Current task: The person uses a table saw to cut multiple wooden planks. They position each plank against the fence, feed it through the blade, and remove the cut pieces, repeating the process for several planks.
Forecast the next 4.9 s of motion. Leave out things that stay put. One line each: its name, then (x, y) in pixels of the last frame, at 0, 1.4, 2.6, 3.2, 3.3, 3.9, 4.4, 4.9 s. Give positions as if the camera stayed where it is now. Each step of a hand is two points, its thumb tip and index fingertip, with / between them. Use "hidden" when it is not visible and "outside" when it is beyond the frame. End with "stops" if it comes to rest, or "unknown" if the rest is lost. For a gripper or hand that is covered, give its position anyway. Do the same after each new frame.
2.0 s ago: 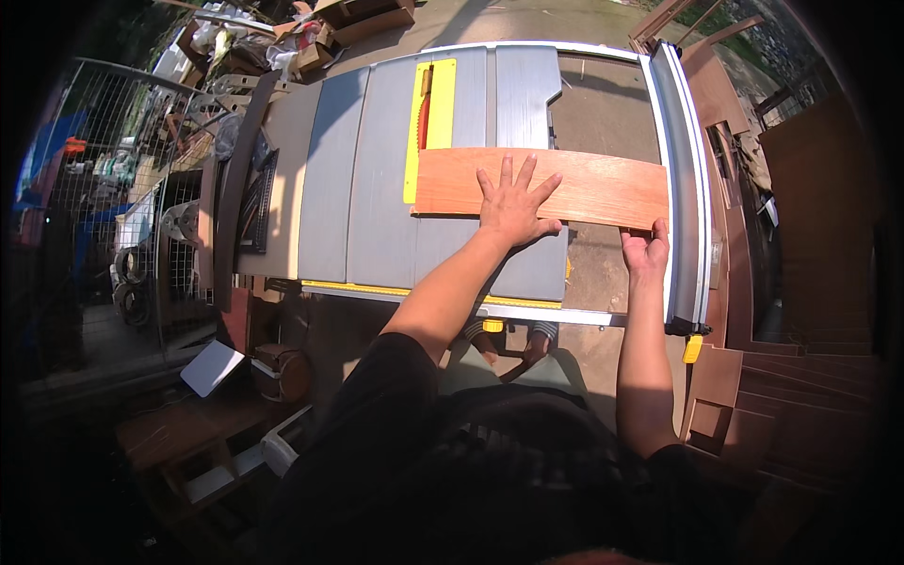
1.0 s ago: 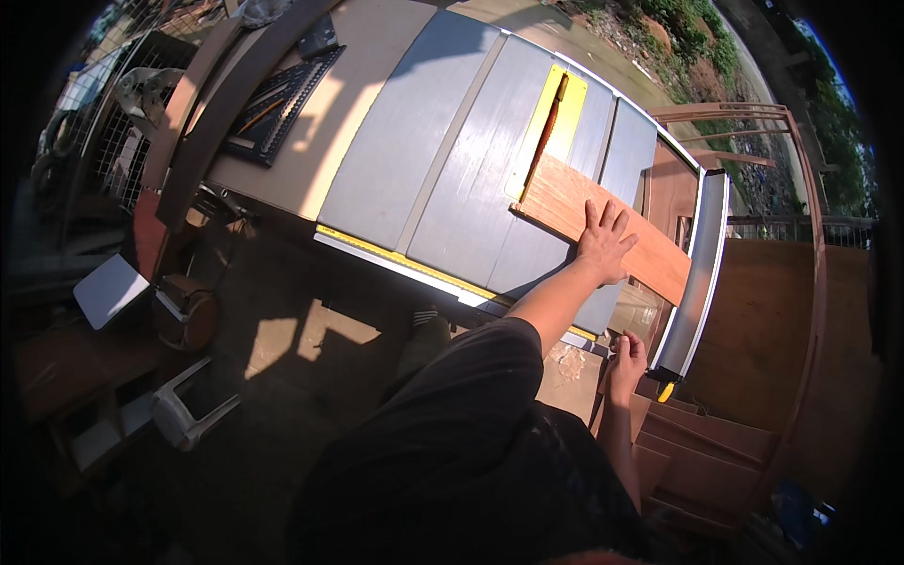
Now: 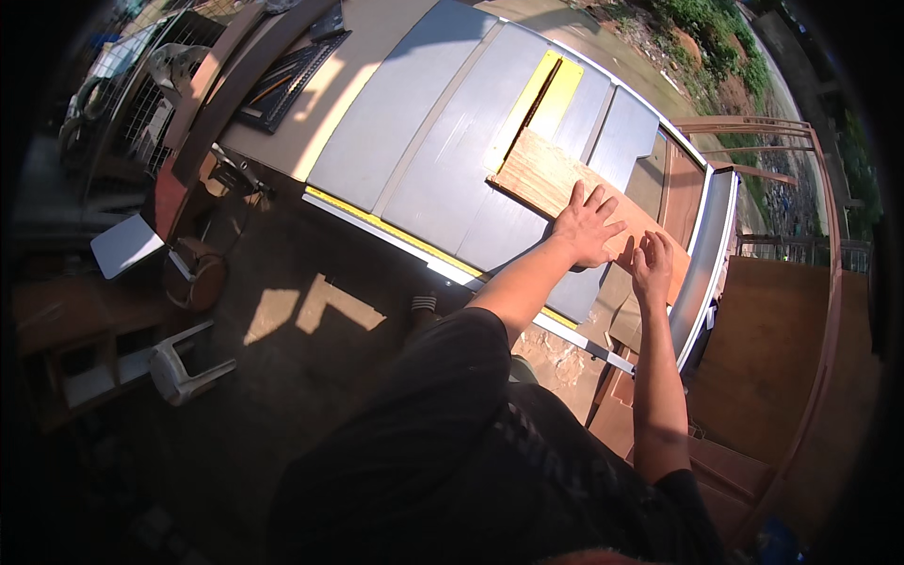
left hand: (611, 254)/(624, 222) (588, 239)/(613, 216) (584, 238)/(609, 212) (576, 234)/(602, 209) (577, 235)/(604, 210) (571, 237)/(597, 210) (580, 238)/(596, 216) (612, 288)/(611, 284)
right hand: (640, 249)/(647, 234) (477, 311)/(481, 305) (634, 411)/(627, 405) (670, 396)/(649, 374) (668, 397)/(647, 376) (662, 408)/(648, 377) (590, 197)/(588, 175) (558, 223)/(562, 160)

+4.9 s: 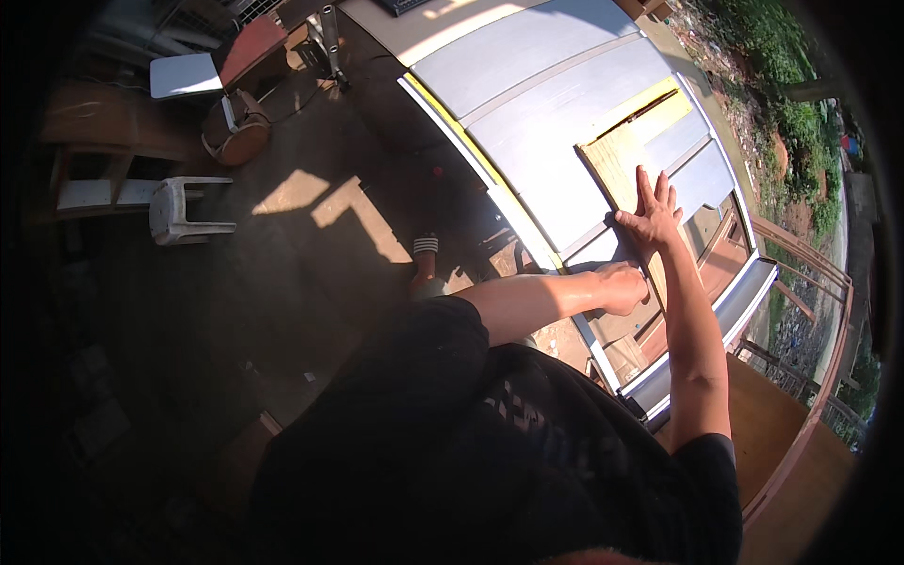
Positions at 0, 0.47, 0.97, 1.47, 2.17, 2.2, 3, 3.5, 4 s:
reddish plywood plank: (646, 229) (656, 227) (620, 274) (625, 271) (616, 285) (621, 280) (662, 244) (638, 256) (633, 241)
left hand: (636, 302)/(634, 299) (416, 262)/(413, 256) (421, 250)/(418, 252) (454, 170)/(452, 166) (376, 190)/(373, 192) (376, 190)/(373, 191) (342, 257)/(341, 257) (515, 205)/(516, 195) (588, 235)/(642, 230)
right hand: (611, 221)/(639, 170) (619, 228)/(654, 182) (582, 279)/(621, 232) (586, 293)/(627, 244) (572, 277)/(603, 229) (576, 275)/(605, 227) (621, 233)/(644, 191) (577, 229)/(610, 209) (586, 402)/(579, 402)

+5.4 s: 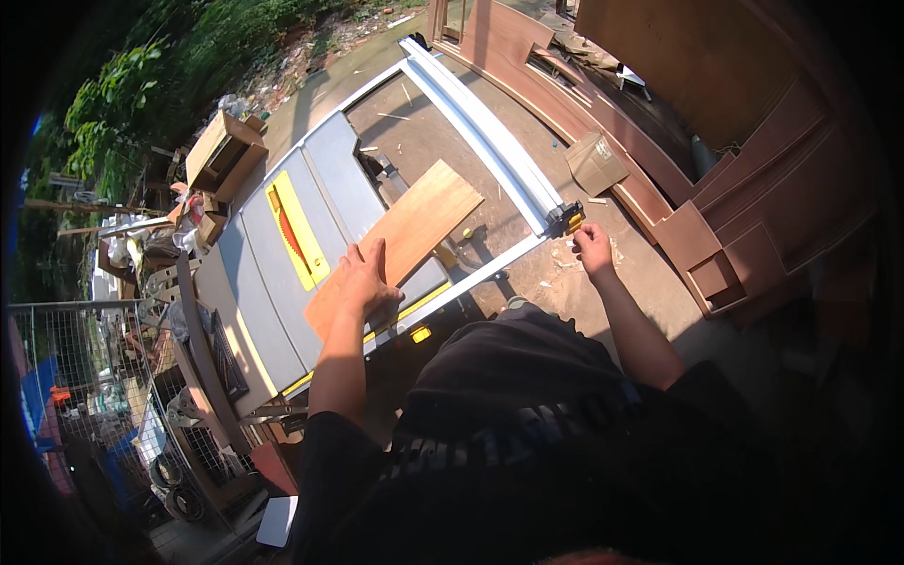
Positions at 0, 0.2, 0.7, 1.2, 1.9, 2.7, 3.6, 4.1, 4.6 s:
reddish plywood plank: (393, 247) (390, 249) (389, 250) (402, 213) stops
left hand: (396, 300)/(380, 239) (396, 297)/(381, 234) (395, 290)/(387, 229) (405, 254)/(405, 193) (411, 247)/(408, 190) (415, 255)/(396, 194) (413, 252)/(399, 193) (413, 249)/(403, 193) (413, 244)/(403, 188)
right hand: (574, 230)/(575, 229) (575, 230)/(576, 229) (576, 228)/(575, 231) (577, 226)/(575, 230) (578, 229)/(578, 232) (427, 335)/(425, 338) (613, 210)/(597, 218) (456, 333)/(459, 330) (442, 334)/(444, 329)

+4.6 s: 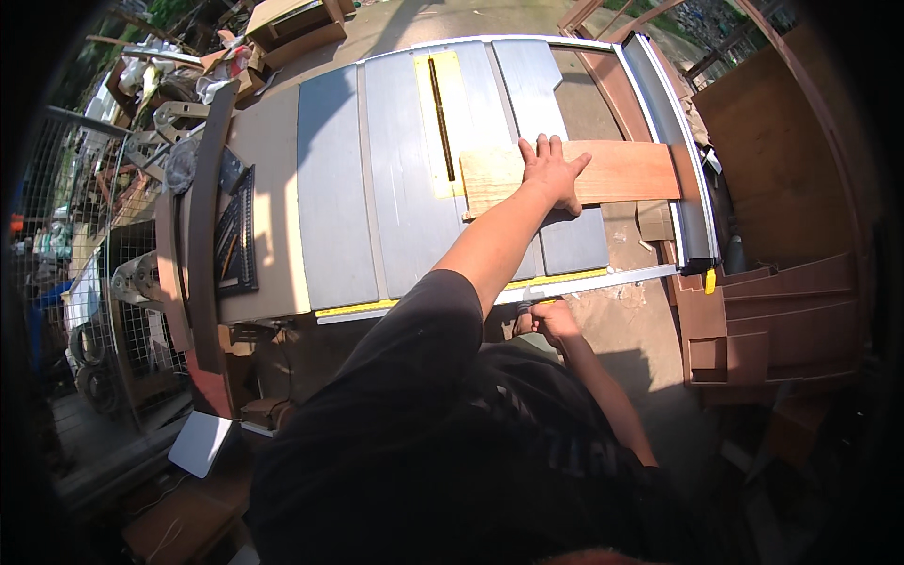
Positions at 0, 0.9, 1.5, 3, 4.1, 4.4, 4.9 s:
right hand: (530, 309)/(531, 305) (536, 307)/(538, 303) (540, 312)/(537, 314) (536, 304)/(537, 297) (546, 308)/(550, 306) stops

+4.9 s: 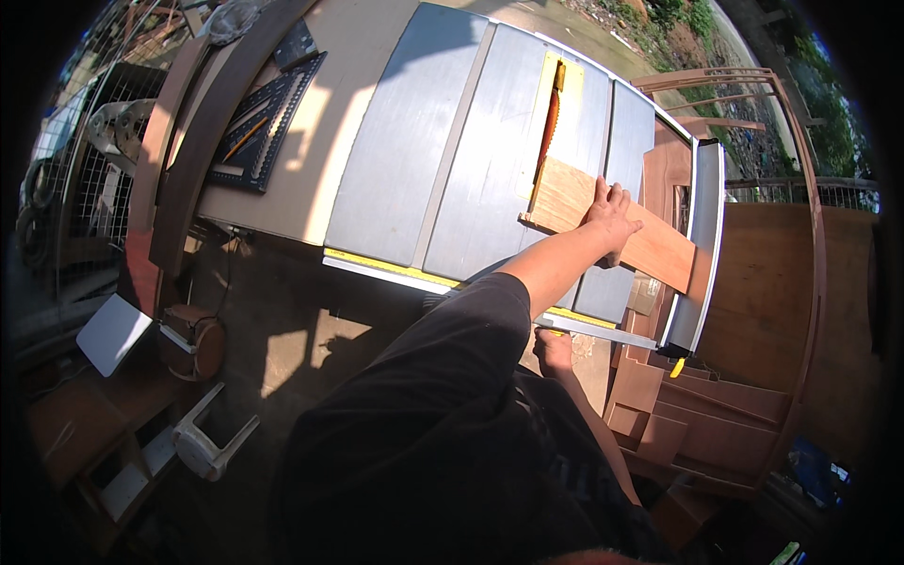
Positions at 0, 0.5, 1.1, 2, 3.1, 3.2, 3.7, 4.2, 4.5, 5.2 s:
reddish plywood plank: (620, 227) (619, 225) (618, 227) (620, 220) (608, 205) (604, 204) (599, 241) (577, 274) (632, 318) (611, 314)
yellow fence adjustment knob: (555, 332) (555, 332) (547, 331) (535, 326) (531, 322) (527, 322) (554, 335) stops
left hand: (609, 262)/(638, 223) (609, 262)/(638, 223) (603, 259)/(633, 220) (597, 252)/(628, 212) (566, 224)/(609, 182) (562, 223)/(609, 183) (559, 265)/(607, 221) (525, 323)/(586, 263) (519, 347)/(579, 289) (516, 351)/(572, 305)
right hand: (537, 330)/(540, 329) (536, 331)/(539, 329) (528, 328)/(531, 322) (515, 318)/(515, 317) (492, 307)/(486, 312) (486, 312)/(479, 311) (512, 338)/(505, 331) (675, 364)/(676, 335) (687, 367)/(683, 344) (668, 352)/(672, 338)

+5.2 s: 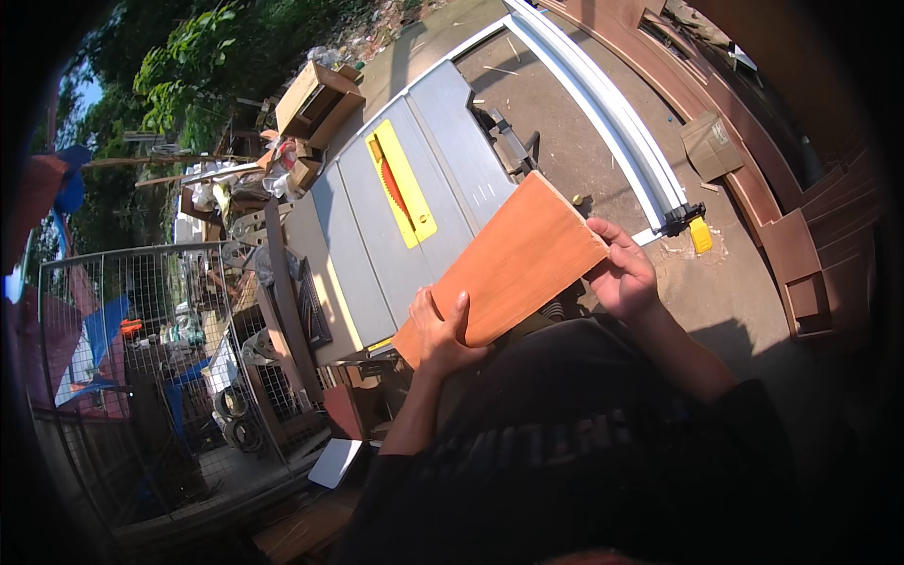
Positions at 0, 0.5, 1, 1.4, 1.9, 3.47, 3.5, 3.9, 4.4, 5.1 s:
reddish plywood plank: (494, 275) (421, 300) (387, 302) (379, 288) (378, 274) (384, 288) (384, 290) (384, 297) (379, 283) (466, 208)
yellow fence adjustment knob: (528, 309) (528, 309) (528, 309) (528, 309) (528, 309) (548, 297) (547, 298) (553, 291) hidden hidden
left hand: (485, 346)/(468, 293) (425, 348)/(409, 300) (392, 334)/(384, 289) (384, 320)/(381, 277) (388, 309)/(375, 257) (391, 317)/(385, 273) (392, 319)/(385, 275) (400, 323)/(389, 280) (391, 357)/(351, 276) (521, 241)/(523, 224)
right hand: (613, 247)/(594, 233) (516, 276)/(513, 257) (467, 289)/(472, 272) (447, 285)/(460, 267) (453, 322)/(462, 310) (539, 303)/(544, 307) (538, 303)/(544, 307) (544, 297)/(565, 290) (406, 368)/(446, 270) (478, 256)/(411, 194)

